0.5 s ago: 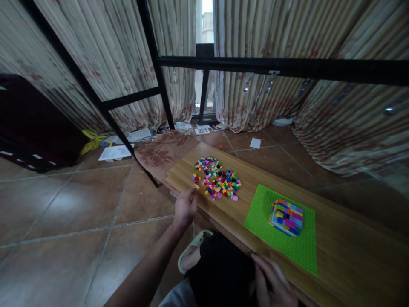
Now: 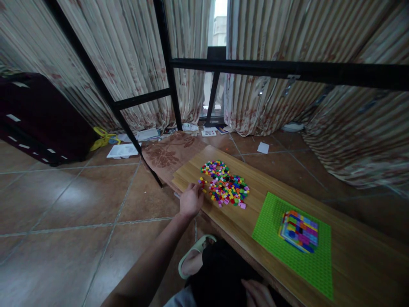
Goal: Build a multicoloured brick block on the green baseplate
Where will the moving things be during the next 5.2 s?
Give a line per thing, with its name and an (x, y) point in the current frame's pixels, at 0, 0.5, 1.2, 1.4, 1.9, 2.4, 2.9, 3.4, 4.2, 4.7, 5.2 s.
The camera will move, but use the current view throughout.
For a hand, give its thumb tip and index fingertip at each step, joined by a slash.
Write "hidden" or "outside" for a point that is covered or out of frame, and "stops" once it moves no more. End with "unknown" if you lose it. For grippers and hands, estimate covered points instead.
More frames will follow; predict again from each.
small yellow brick: (201, 185) (205, 183) (278, 224) (279, 223) (283, 223) (288, 224) (282, 221) (286, 223) (287, 225) (290, 230) (292, 232)
left hand: (202, 193)/(203, 187) (212, 192)/(212, 191) (285, 226)/(282, 223) (285, 225)/(283, 225) (285, 224)/(284, 226) (294, 227)/(284, 227) (283, 222)/(286, 227) (289, 225)/(288, 232) (289, 224)/(288, 233) (291, 227)/(291, 235) (294, 226)/(290, 231)

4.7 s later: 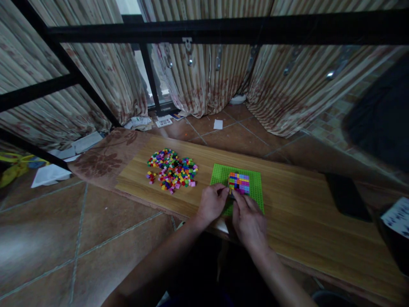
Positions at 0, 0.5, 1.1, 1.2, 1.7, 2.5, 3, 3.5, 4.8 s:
left hand: (228, 189)/(230, 195) (230, 188)/(230, 193) (230, 188)/(231, 188) (231, 188)/(231, 188) (183, 200)/(185, 194) (168, 189)/(152, 171) (176, 204)/(159, 176) (161, 181)/(150, 167) (159, 178)/(149, 167)
right hand: (238, 204)/(232, 190) (253, 197)/(252, 186) (247, 198)/(246, 187) (248, 198)/(247, 186) (216, 220)/(213, 207) (181, 182)/(180, 176) (170, 173)/(166, 170) (181, 167)/(178, 167) (171, 163)/(167, 161)

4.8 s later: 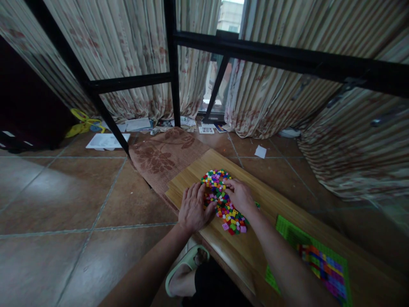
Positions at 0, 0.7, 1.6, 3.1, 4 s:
small pale grey brick: hidden hidden (238, 195) outside (337, 293)
left hand: (216, 204)/(207, 185) (216, 206)/(212, 191) (215, 206)/(209, 191) outside (317, 278)/(315, 264)
right hand: (227, 189)/(223, 184) (230, 197)/(224, 194) (238, 194)/(235, 195) outside outside/(335, 291)

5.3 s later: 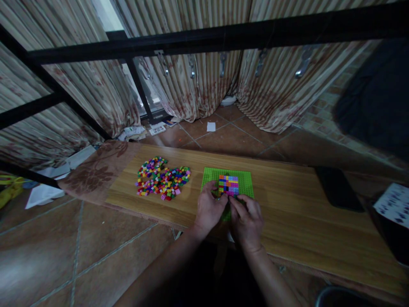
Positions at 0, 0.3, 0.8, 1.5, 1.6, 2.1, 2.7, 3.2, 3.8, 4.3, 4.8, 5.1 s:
small black brick: hidden hidden hidden hidden hidden hidden hidden (158, 184) (196, 206) (231, 222) (235, 214) (239, 206)
left hand: (225, 195)/(217, 182) (225, 195)/(217, 183) (203, 196)/(200, 189) (157, 205)/(162, 201) (152, 202)/(157, 199) (148, 201)/(153, 198) (147, 204)/(152, 201) (147, 203)/(151, 200) (151, 205)/(154, 203) (227, 227)/(233, 223) (234, 217)/(238, 217) (228, 213)/(231, 208)
right hand: (234, 204)/(230, 199) (234, 204)/(229, 198) (251, 226)/(248, 218) (187, 230)/(182, 224) (181, 226)/(177, 221) (162, 205)/(159, 202) (160, 187)/(160, 185) (158, 183)/(158, 184) (197, 207)/(198, 205) (232, 222)/(229, 227) (239, 221)/(234, 215) (243, 210)/(237, 206)

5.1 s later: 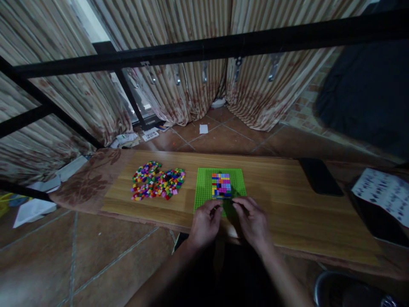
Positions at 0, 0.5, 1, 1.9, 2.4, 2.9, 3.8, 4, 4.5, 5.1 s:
small black brick: (231, 201) (227, 194) (226, 193) stops
small dark brick: hidden hidden hidden hidden hidden (175, 195) (171, 194) (172, 192) (215, 208) (233, 197)
left hand: (221, 208)/(224, 204) (215, 192)/(210, 181) (224, 192)/(211, 178) (209, 202)/(201, 190) (172, 223)/(172, 213) (160, 223)/(162, 213) (160, 219)/(162, 211) (160, 219)/(162, 211) (172, 217)/(174, 210) (211, 189)/(207, 181)
right hand: (235, 204)/(230, 201) (230, 197)/(225, 193) (231, 198)/(225, 193) (244, 214)/(240, 208) (185, 213)/(181, 209) (174, 195)/(171, 194) (172, 198)/(171, 197) (173, 198)/(170, 198) (215, 211)/(211, 208) (235, 198)/(234, 194)

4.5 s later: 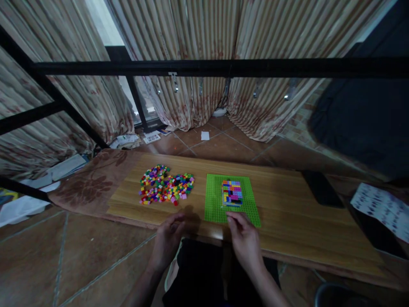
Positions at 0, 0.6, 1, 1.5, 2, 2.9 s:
small dark brick: (228, 215) (243, 204) (242, 202) (241, 202) (239, 201) (235, 198)
left hand: (186, 222)/(185, 215) (224, 196)/(219, 187) (231, 196)/(225, 186) (232, 196)/(225, 186) (231, 196)/(225, 186) (239, 198)/(226, 184)
right hand: (230, 218)/(224, 214) (248, 206)/(245, 202) (246, 205)/(243, 201) (245, 206)/(240, 201) (245, 208)/(239, 201) (256, 211)/(249, 200)

